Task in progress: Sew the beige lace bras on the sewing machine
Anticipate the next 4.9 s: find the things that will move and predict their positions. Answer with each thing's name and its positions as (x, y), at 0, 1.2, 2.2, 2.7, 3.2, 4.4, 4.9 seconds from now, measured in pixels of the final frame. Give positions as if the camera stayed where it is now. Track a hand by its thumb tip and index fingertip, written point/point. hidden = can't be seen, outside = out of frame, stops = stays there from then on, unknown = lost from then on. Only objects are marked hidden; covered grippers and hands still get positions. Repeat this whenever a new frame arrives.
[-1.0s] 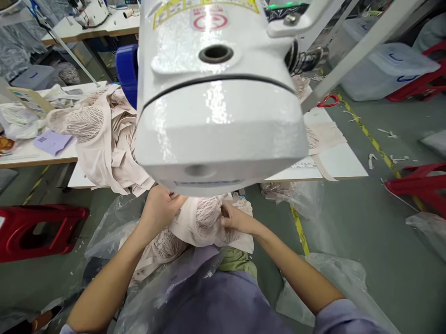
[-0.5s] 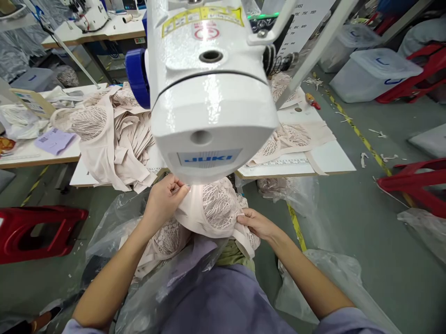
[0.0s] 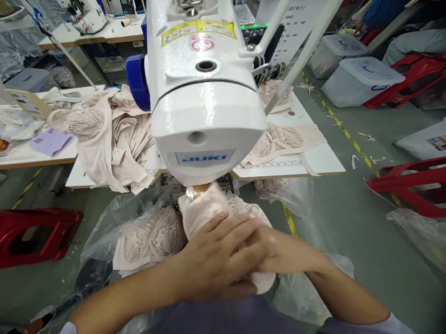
beige lace bra: (209, 212) (207, 220) (206, 204) (208, 202) (210, 203) (207, 208) (208, 207)
left hand: (251, 284)/(255, 240) (193, 199)/(183, 203) (185, 180)/(174, 187) (182, 180)/(169, 186) unknown
right hand: (238, 259)/(248, 269) (215, 206)/(220, 211) (207, 186)/(217, 188) (211, 184)/(213, 177) (235, 193)/(224, 188) (202, 186)/(217, 193) (210, 186)/(225, 195)

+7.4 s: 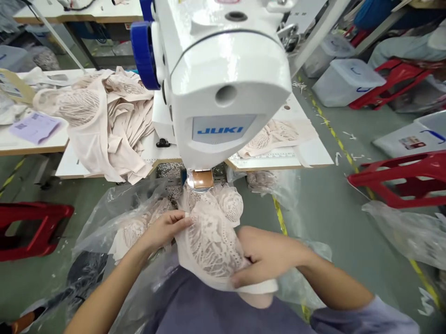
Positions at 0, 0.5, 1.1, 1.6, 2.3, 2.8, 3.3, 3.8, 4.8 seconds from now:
beige lace bra: (213, 246) (214, 217) (209, 199) (202, 198) (227, 195) (207, 208) (207, 197) (207, 197) (218, 190)
left hand: (193, 221)/(186, 230) (209, 192)/(194, 204) (187, 175)/(175, 184) (182, 175)/(168, 183) (232, 229)/(238, 200) (203, 189)/(191, 198) (191, 168)/(183, 173) unknown
right hand: (234, 285)/(248, 274) (214, 190)/(222, 199) (205, 170)/(215, 178) (217, 212)/(215, 214) (251, 225)/(244, 236) (216, 188)/(223, 196) (209, 174)/(217, 177) (211, 170)/(215, 169) (254, 167)/(249, 167)

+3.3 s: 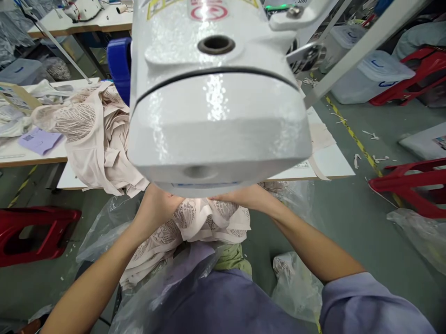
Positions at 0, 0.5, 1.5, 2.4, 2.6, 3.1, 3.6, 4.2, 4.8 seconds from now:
beige lace bra: (208, 216) (207, 216) (221, 205) (209, 221) (209, 221) (209, 215) (209, 214) (219, 220) (220, 213)
beige lace bra: (153, 247) (153, 247) (153, 247) (153, 247) (153, 247) (153, 247) (153, 247) (153, 247) (117, 268)
right hand: (207, 196)/(218, 198) (210, 192)/(215, 188) (259, 187)/(254, 185) (203, 193)/(222, 200) (204, 193)/(221, 200) (224, 201)/(235, 211) (234, 207)/(233, 214) (238, 212)/(241, 199) (183, 251)/(183, 223)

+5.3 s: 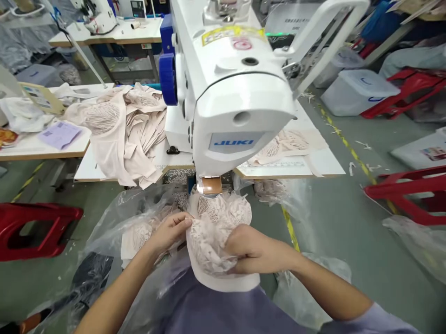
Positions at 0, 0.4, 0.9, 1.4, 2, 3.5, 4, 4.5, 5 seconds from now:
beige lace bra: (215, 252) (236, 238) (226, 193) (220, 191) (222, 198) (221, 190) (221, 191) (214, 198) hidden
left hand: (193, 220)/(194, 227) (229, 224)/(213, 233) (203, 183)/(190, 194) (198, 181)/(188, 189) (194, 180)/(188, 187) (202, 174)/(196, 179) (199, 171)/(189, 176) (191, 175)/(185, 180) (188, 179)/(186, 174)
right hand: (225, 269)/(241, 272) (245, 244)/(236, 200) (219, 182)/(227, 192) (218, 181)/(215, 181) (238, 212)/(231, 216) (219, 182)/(223, 183) (219, 177)/(228, 178) (229, 195)/(213, 192) unknown

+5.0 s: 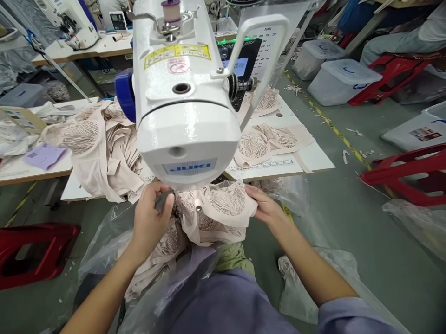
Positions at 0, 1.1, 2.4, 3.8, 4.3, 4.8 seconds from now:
beige lace bra: hidden (198, 204) (215, 213) (225, 219) stops
beige lace bra: (164, 246) (164, 246) (164, 246) (219, 255) (207, 217) (203, 213)
left hand: (170, 196)/(168, 191) (179, 193)/(174, 200) (181, 230)/(184, 209) (203, 230)/(186, 242) (188, 199)/(178, 210) (181, 194)/(169, 205)

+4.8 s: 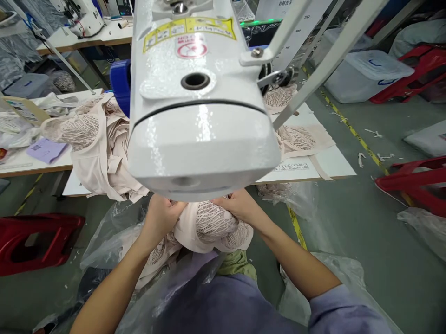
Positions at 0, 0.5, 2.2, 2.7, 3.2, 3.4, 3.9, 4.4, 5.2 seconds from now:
beige lace bra: (208, 225) (206, 223) (205, 222) (205, 220) (205, 217) (204, 219) (222, 214) (211, 246) (206, 223)
right hand: (207, 198)/(218, 199) (223, 241)/(214, 236) (208, 203)/(218, 204) (207, 196)/(219, 195) (214, 193)/(214, 183) (228, 189)/(214, 185) (256, 193)/(251, 192) (211, 214)/(214, 222) (212, 198)/(223, 206)

